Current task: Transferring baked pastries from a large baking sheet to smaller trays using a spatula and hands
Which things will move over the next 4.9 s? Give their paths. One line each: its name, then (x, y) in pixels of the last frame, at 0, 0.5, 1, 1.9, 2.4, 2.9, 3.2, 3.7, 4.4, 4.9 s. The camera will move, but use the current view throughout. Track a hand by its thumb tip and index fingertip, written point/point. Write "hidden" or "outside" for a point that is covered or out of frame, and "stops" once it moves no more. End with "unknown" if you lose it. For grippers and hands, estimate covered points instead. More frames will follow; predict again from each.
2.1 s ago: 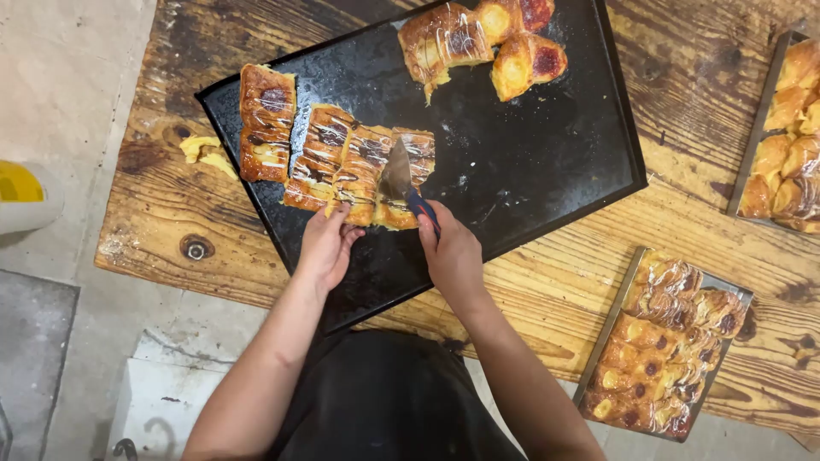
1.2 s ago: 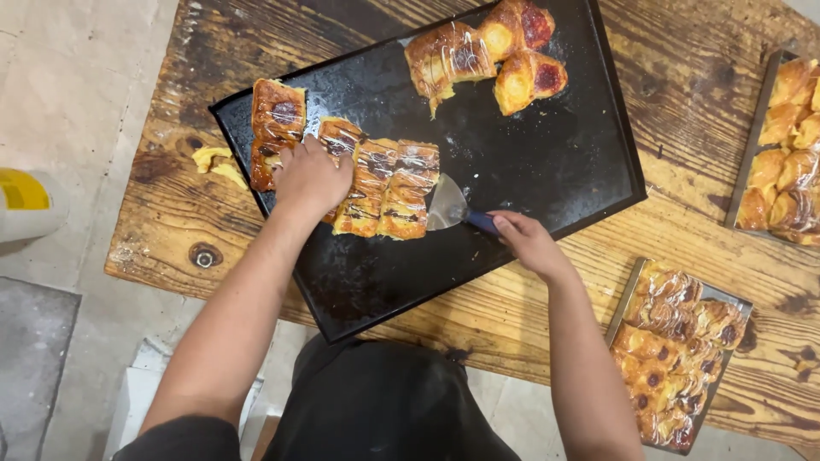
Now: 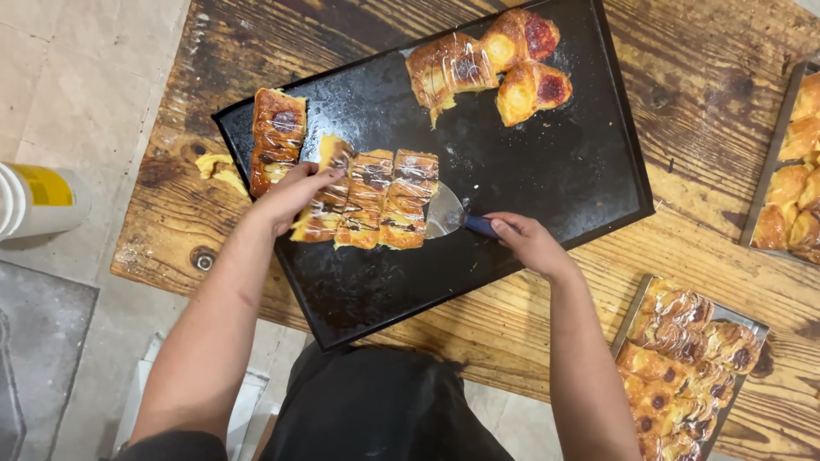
metal spatula with blue handle: (459, 219) (448, 218) (434, 222) (437, 250) (527, 362) outside outside outside outside outside
pair of chocolate-drizzled pastry strips: (388, 200) (389, 200) (389, 200) (394, 225) (495, 306) (623, 457) (625, 444) (612, 428) (631, 440) (619, 427)
chocolate-drizzled pastry strip: (324, 191) (325, 196) (325, 196) (332, 210) (454, 253) (619, 394) (625, 387) (640, 389) (652, 384) (652, 384)
left hand: (342, 169)/(327, 172) (340, 167)/(314, 167) (331, 177)/(320, 167) (317, 197)/(328, 188) (436, 225)/(456, 239) (679, 412)/(665, 396) (703, 433)/(678, 407) (696, 426)/(675, 389) outside/(638, 443) (574, 449)/(609, 424)
right hand: (495, 220)/(486, 214) (476, 218)/(468, 210) (453, 218)/(439, 212) (458, 248)/(441, 237) (548, 380)/(525, 352) outside outside outside outside outside

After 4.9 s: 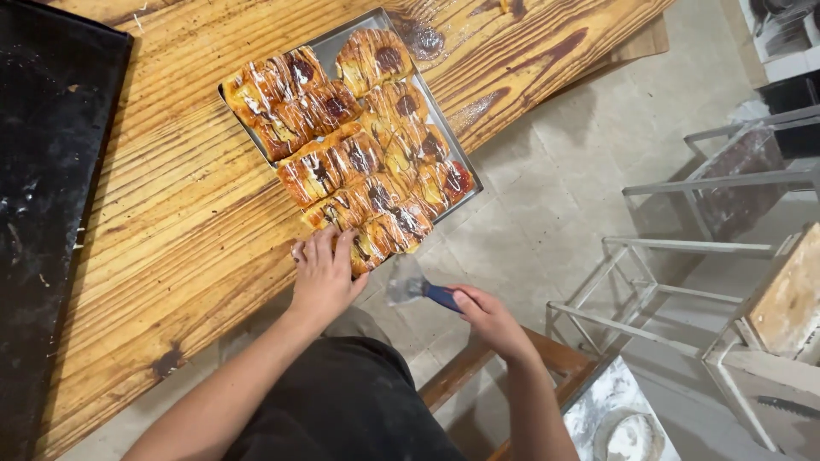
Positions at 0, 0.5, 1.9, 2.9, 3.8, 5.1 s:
metal spatula with blue handle: (424, 288) (414, 302) outside (330, 165) (267, 192) outside
iced pastry strip with jam spot: hidden hidden outside (320, 126) stops
left hand: (363, 279)/(350, 233) (286, 288)/(270, 262) outside (314, 98)/(315, 98) (152, 183)/(150, 171) outside
right hand: (454, 291)/(445, 284) (460, 312)/(446, 305) outside (348, 182)/(346, 175) (318, 211)/(305, 201) outside

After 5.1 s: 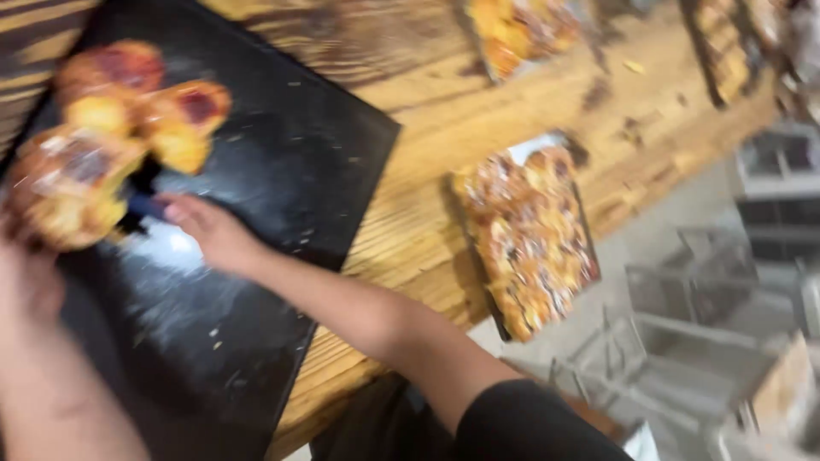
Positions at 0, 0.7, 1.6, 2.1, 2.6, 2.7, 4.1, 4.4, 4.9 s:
metal spatula with blue handle: (143, 205) (449, 249) (549, 207) (549, 197) (507, 273) (499, 282) (434, 337) (344, 321) (389, 319)
rounded iced jam pastry: (74, 183) (453, 225) (579, 174) (607, 167) (557, 262) (554, 277) (530, 395) (408, 397) (206, 315)
left hand: (23, 214)/(17, 191) (378, 204)/(380, 191) (493, 152)/(487, 139) (501, 145)/(490, 124) (400, 263)/(409, 247) (400, 279)/(412, 258) (359, 386)/(364, 342) (243, 378)/(264, 328) (116, 307)/(118, 295)
right hand: (170, 210)/(156, 200) (469, 259)/(453, 243) (572, 209)/(552, 205) (574, 213)/(555, 200) (531, 283)/(509, 269) (526, 290)/(500, 277) (459, 336)/(431, 326) (368, 318)/(346, 308) (424, 324)/(399, 312)

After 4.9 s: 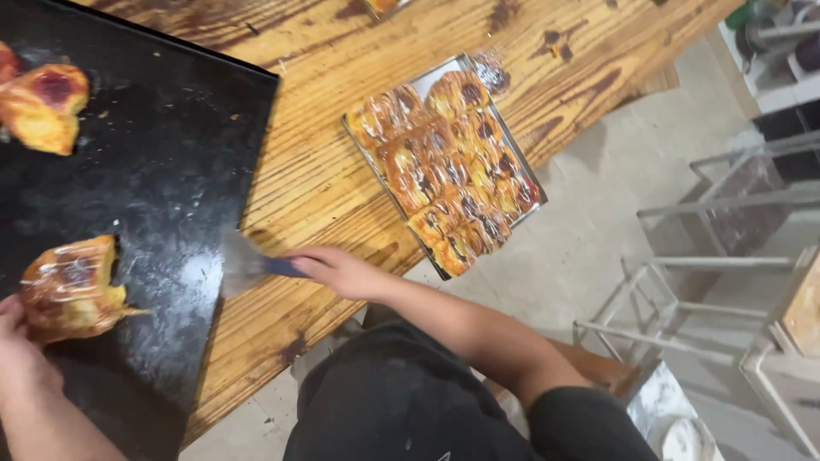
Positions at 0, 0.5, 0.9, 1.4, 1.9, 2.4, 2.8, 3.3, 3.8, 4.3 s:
metal spatula with blue handle: (260, 264) (481, 269) (534, 226) (536, 208) (539, 207) (546, 218) (544, 222) (546, 204) (529, 209) (529, 210)
rounded iced jam pastry: (73, 289) (78, 283) (82, 277) (87, 270) stops
left hand: (18, 306)/(21, 295) (351, 256)/(353, 244) (422, 277)/(420, 264) (435, 269)/(432, 260) (425, 273)/(424, 262) (404, 279)/(404, 270) (416, 271)/(415, 261) (448, 257)/(416, 248) (445, 238)/(411, 236) (435, 222)/(407, 232)
right hand: (296, 262)/(282, 259) (519, 287)/(501, 278) (572, 239)/(551, 232) (571, 217)/(550, 211) (575, 217)/(554, 212) (578, 230)/(556, 226) (574, 235)/(556, 231) (582, 211)/(565, 205) (565, 208)/(544, 205) (565, 212)/(544, 208)

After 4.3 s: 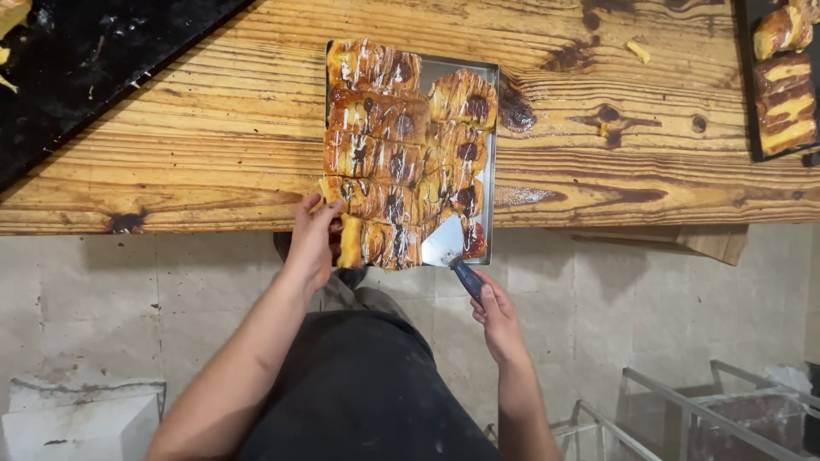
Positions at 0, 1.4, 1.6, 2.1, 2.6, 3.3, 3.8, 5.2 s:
metal spatula with blue handle: (455, 260) (432, 265) (425, 260) (307, 145) outside (490, 180) (468, 167) (431, 145)
pair of chocolate-drizzled pastry strips: (375, 224) (387, 212) (387, 208) (213, 83) (138, 12) outside stops
chocolate-drizzled pastry strip: (373, 159) (373, 159) (373, 159) (373, 159) (373, 159) (373, 159) (392, 152) (68, 8)
iced pastry strip with jam spot: (378, 118) (378, 118) (378, 118) (378, 118) (378, 118) (378, 118) (390, 112) outside
left hand: (338, 199)/(317, 197) (387, 192)/(387, 178) (391, 185)/(387, 167) (145, 10)/(139, 7) outside (327, 116)/(325, 106) (375, 111)/(352, 111) outside
right hand: (486, 285)/(472, 268) (458, 297)/(447, 278) (452, 292)/(439, 272) (343, 176)/(328, 159) (246, 14)/(246, 15) (511, 219)/(508, 202) (489, 201)/(482, 187) (462, 181)/(455, 164)

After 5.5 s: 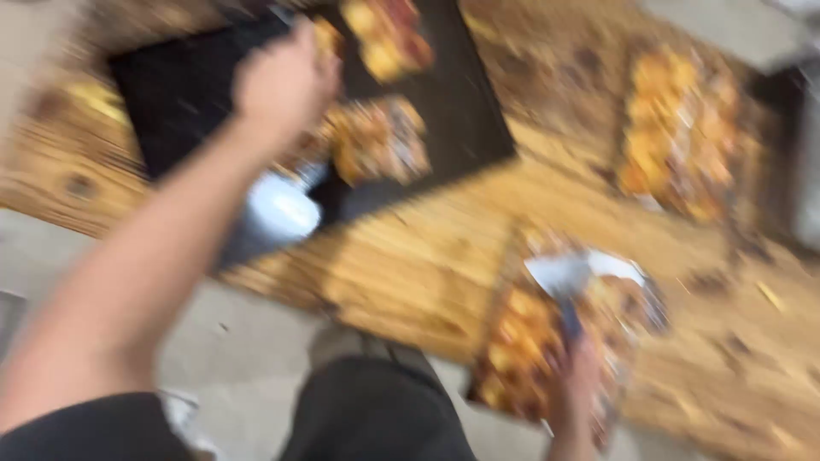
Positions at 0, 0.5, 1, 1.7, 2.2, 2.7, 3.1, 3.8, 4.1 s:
metal spatula with blue handle: (564, 292) (504, 213) (467, 109) (422, 75) (420, 73) (419, 60) (416, 38) (481, 342) (519, 372)
chocolate-drizzled pastry strip: (302, 154) (223, 88) (190, 42) (190, 42) (190, 42) (190, 42) (190, 42) hidden hidden
iced pastry strip with jam spot: (320, 51) (193, 48) (170, 15) (170, 15) (170, 15) (170, 15) (170, 15) hidden hidden
pair of jam and custard pastries: (387, 35) (387, 35) (387, 35) (399, 39) (391, 41) (383, 33) (387, 15) (474, 293) (531, 328)
left hand: (334, 60)/(301, 41) (151, 60)/(164, 78) (301, 28)/(299, 27) outside/(367, 6) outside/(366, 5) outside outside (493, 228)/(492, 231) (565, 305)/(568, 282)
right hand: (587, 347)/(572, 333) (523, 249)/(516, 241) (489, 121)/(485, 120) (434, 69)/(426, 74) (435, 71)/(427, 74) (429, 52)/(426, 60) (426, 29)/(417, 30) (491, 348)/(489, 334) (527, 384)/(526, 371)

